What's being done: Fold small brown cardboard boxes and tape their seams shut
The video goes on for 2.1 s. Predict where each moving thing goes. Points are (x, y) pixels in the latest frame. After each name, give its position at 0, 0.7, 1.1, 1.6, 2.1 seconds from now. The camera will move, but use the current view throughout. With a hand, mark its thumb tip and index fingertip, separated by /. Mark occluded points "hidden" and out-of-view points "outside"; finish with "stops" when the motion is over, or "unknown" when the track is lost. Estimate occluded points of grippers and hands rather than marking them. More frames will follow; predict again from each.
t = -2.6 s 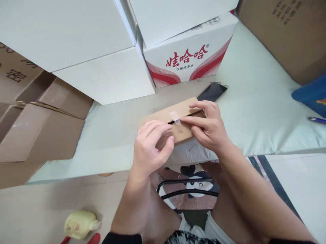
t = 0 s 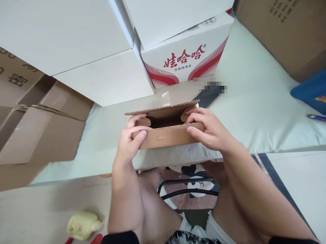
right hand: (185, 128)/(187, 129) (189, 125)/(188, 130) stops

